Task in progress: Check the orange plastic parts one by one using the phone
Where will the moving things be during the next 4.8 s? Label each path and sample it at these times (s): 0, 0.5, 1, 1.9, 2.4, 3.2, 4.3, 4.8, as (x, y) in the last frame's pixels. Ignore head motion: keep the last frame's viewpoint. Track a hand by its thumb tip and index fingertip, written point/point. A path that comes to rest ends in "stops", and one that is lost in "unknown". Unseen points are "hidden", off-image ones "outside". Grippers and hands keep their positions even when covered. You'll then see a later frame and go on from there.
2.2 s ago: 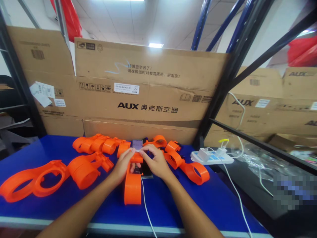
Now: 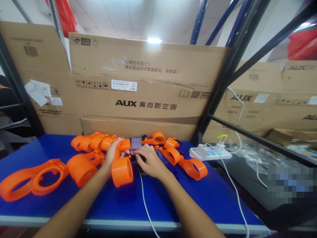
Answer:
orange plastic tape dispenser: (122, 168) (126, 166) (149, 142) (108, 184) (99, 182) (91, 177) stops
orange plastic tape dispenser: (171, 155) (171, 155) (171, 155) (171, 155) (171, 155) hidden (169, 149) (172, 141)
orange plastic tape dispenser: (85, 171) (85, 171) (85, 171) (88, 168) (89, 167) (85, 163) stops
large orange plastic loop frame: (22, 182) (22, 182) (22, 182) (22, 182) (21, 178) (26, 174) (32, 172) (32, 172)
large orange plastic ring frame: (49, 178) (49, 178) (49, 178) (49, 178) (29, 194) stops
right hand: (137, 156)/(133, 155) (128, 178)/(125, 153) (157, 144)/(151, 134) (108, 185)/(113, 174) (92, 198)/(106, 176) unknown

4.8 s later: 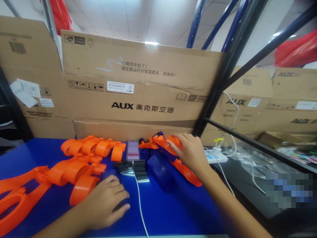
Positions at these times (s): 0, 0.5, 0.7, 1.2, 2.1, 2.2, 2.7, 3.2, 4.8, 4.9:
orange plastic tape dispenser: (168, 145) (159, 143) (148, 148) (130, 170) (133, 174) (133, 174) (134, 175) (134, 175) hidden (125, 169)
small metal blade: hidden hidden hidden (133, 138) (135, 143) (135, 143) (135, 144) (134, 143) hidden (124, 137)
left hand: (128, 206)/(131, 201) (132, 166)/(136, 155) (131, 143)/(135, 138) (128, 146)/(129, 145) (131, 150)/(133, 153) stops
right hand: (170, 141)/(172, 136) (160, 141)/(163, 135) (144, 148)/(149, 141) (144, 148)/(144, 154) (141, 154)/(145, 164) (141, 154)/(144, 163) (142, 154)/(145, 164) (141, 154)/(144, 163) (134, 156)/(131, 155) (140, 152)/(138, 146)

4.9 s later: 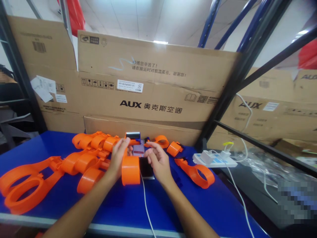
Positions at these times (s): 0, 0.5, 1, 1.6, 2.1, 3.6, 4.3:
orange plastic tape dispenser: (131, 165) (138, 178) (137, 181) (139, 182) (139, 177) (138, 185) (131, 186)
small metal blade: (133, 134) (143, 145) (140, 147) (139, 147) hidden (138, 149) (138, 148)
left hand: (128, 138)/(130, 144) (142, 148)/(143, 150) (142, 149)/(141, 153) (142, 149)/(142, 155) (140, 146)/(140, 147) (142, 150)/(144, 148) (140, 148)/(141, 150)
right hand: (148, 149)/(146, 144) (147, 154)/(148, 142) (146, 157)/(146, 142) (147, 157)/(146, 141) (147, 158)/(143, 145) (147, 159)/(145, 149) (162, 146)/(156, 148)

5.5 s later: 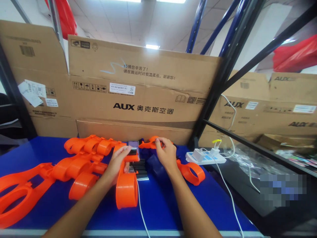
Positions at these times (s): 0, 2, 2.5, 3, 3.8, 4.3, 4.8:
orange plastic tape dispenser: (127, 184) (124, 180) (130, 186) (134, 185) (124, 180) (113, 169) (121, 174)
small metal blade: (132, 149) (127, 145) (136, 152) (134, 150) (139, 147) hidden hidden
left hand: (130, 146)/(133, 155) (123, 141)/(130, 148) (131, 149)/(135, 152) (134, 151)/(135, 152) (124, 147)/(128, 147) (108, 140)/(109, 148) (115, 141)/(119, 147)
right hand: (157, 139)/(155, 140) (141, 150)/(139, 147) (138, 153)/(137, 153) (140, 151)/(140, 153) (146, 147)/(145, 148) (136, 168)/(136, 169) (135, 162)/(132, 156)

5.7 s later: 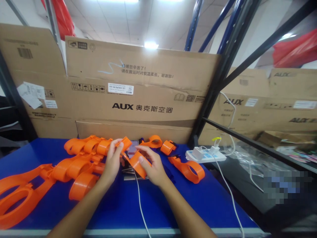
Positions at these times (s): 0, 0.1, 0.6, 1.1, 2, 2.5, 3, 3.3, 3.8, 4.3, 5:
orange plastic tape dispenser: (136, 161) (140, 158) (183, 168) (183, 176) (183, 180) stops
orange plastic tape dispenser: (191, 171) (191, 171) (191, 171) (191, 171) (192, 164) (182, 145) (123, 168) (131, 174) (129, 176) (130, 179) (131, 179)
left hand: (123, 142)/(123, 141) (127, 145)/(125, 140) (132, 150)/(132, 147) (132, 150)/(132, 148) (133, 152)/(134, 152) (134, 152)/(136, 148) unknown
right hand: (139, 157)/(135, 148) (144, 151)/(139, 146) (184, 155)/(178, 157) (184, 164)/(184, 175) (193, 159)/(192, 155) (183, 147)/(180, 137) (137, 154)/(134, 148) (136, 150)/(136, 156) (138, 154)/(140, 159) (140, 157)/(142, 163) (140, 157)/(142, 164)

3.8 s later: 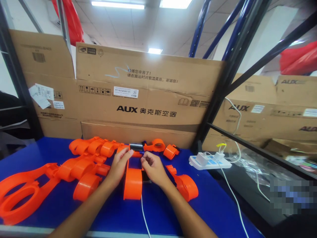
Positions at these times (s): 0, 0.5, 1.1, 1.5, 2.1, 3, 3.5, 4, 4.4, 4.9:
orange plastic tape dispenser: (133, 178) (134, 183) (135, 183) (136, 183) (128, 169) (130, 171) (132, 172) (134, 176) (142, 187) (142, 191)
left hand: (133, 150)/(135, 151) (136, 152)/(137, 152) (136, 152)/(137, 153) (135, 151)/(137, 152) (120, 143)/(126, 153) unknown
right hand: (141, 157)/(143, 163) (143, 161)/(145, 166) (144, 161)/(145, 167) (143, 161)/(145, 166) (134, 164)/(135, 157) (166, 157)/(166, 152) (165, 164)/(165, 157) (154, 158)/(155, 161) (145, 163)/(144, 150) (146, 165)/(143, 151)

